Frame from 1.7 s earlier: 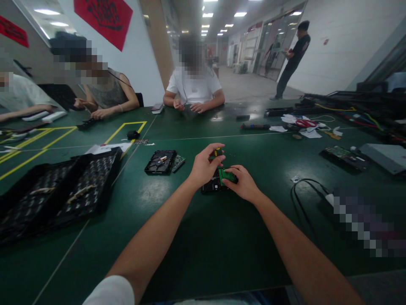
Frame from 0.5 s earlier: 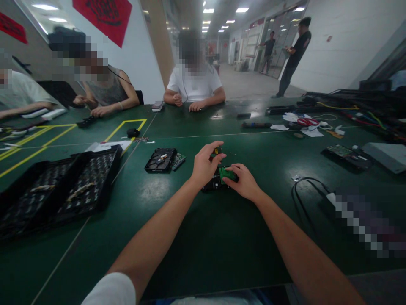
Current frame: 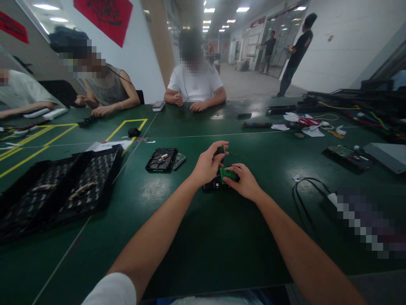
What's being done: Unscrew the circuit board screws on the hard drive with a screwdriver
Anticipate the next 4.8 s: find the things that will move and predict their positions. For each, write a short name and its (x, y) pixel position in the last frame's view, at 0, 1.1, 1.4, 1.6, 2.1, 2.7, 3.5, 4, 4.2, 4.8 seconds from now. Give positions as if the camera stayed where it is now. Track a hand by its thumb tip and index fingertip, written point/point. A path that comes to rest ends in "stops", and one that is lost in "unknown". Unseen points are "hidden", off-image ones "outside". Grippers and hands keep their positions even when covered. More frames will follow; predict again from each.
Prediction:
left hand: (223, 154)/(228, 142) (226, 155)/(235, 144) (228, 155)/(228, 144) (227, 155)/(229, 141) (228, 156)/(233, 144) (227, 156)/(236, 144) (230, 158)/(236, 145) (228, 156)/(230, 148) (227, 154)/(231, 145) (226, 152)/(230, 144)

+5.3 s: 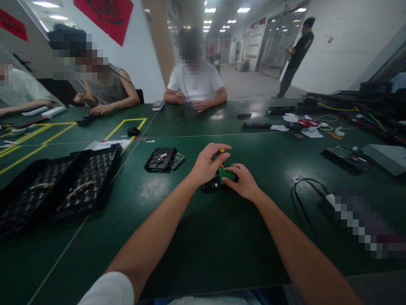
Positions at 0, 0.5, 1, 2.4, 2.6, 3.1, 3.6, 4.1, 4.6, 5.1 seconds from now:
right hand: (225, 179)/(225, 170) (225, 178)/(225, 170) (224, 179)/(225, 170) (228, 174)/(224, 169) (228, 173)/(225, 168) (226, 174)/(222, 169) (226, 174)/(222, 170) (224, 170)/(223, 171) stops

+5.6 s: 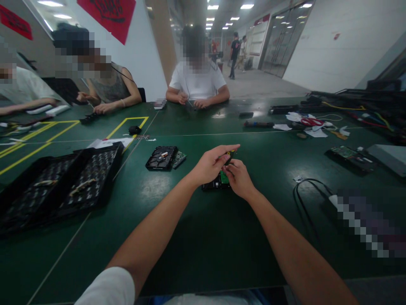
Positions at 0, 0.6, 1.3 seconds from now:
left hand: (229, 155)/(240, 145) (231, 158)/(231, 147) (232, 157)/(231, 150)

